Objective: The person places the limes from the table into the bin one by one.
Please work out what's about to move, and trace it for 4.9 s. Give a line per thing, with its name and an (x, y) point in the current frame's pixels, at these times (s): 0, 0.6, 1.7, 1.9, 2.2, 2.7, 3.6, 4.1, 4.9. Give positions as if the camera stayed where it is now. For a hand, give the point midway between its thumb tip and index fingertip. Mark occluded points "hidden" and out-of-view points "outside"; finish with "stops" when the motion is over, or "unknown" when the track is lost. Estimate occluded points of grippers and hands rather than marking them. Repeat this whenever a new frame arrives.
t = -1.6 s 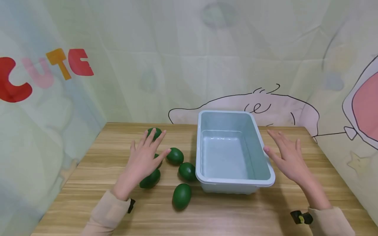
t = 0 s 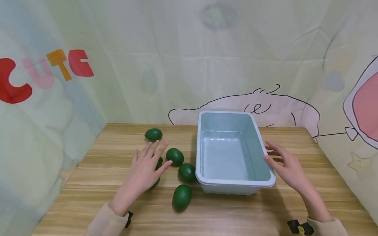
left hand: (163, 151) (165, 158) (167, 166) (168, 167) (169, 169) (172, 173) (179, 182) (182, 188) (183, 195)
right hand: (256, 147) (257, 150) (260, 153) stops

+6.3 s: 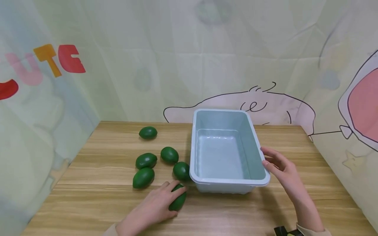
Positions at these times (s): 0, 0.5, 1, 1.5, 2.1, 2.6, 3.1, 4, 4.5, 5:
green lime: (177, 197) (177, 199) (176, 198) (176, 196) (175, 192) (174, 189) (174, 186) (176, 172) (182, 160) (193, 149)
left hand: (176, 199) (177, 201) (175, 198) (176, 196) (175, 193) (174, 188) (174, 186) (176, 172) (183, 161) (193, 150)

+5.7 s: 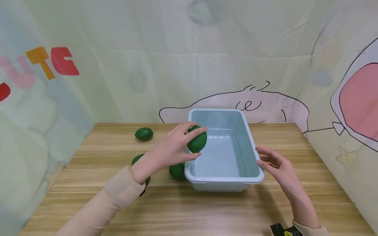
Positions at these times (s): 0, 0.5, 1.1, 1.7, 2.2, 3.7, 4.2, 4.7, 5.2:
green lime: (197, 139) (200, 133) (206, 125) (215, 121) (223, 123) (225, 140) stops
left hand: (197, 142) (200, 136) (206, 128) (214, 124) (222, 126) (225, 126) (223, 125) (221, 127) (217, 125)

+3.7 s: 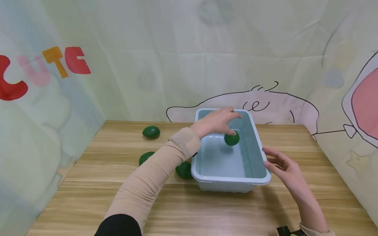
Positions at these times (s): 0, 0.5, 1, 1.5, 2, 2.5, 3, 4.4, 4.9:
left hand: (231, 126) (229, 125) (228, 127) (224, 125) (218, 123) (211, 125) (200, 130) (184, 147) (183, 156)

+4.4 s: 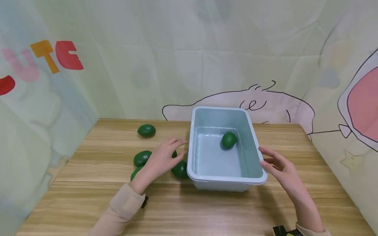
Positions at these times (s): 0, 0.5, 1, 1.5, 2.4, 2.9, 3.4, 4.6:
left hand: (180, 147) (180, 155) (179, 162) (179, 167) (179, 168) (180, 169) (180, 169) (178, 167)

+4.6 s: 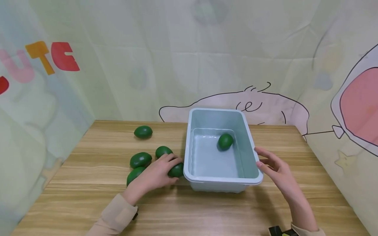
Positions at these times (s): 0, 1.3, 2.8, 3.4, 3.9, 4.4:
green lime: (175, 169) (173, 159) (174, 147) (175, 140) (178, 136) (181, 130)
left hand: (175, 168) (172, 158) (173, 146) (174, 140) (177, 136) (179, 131)

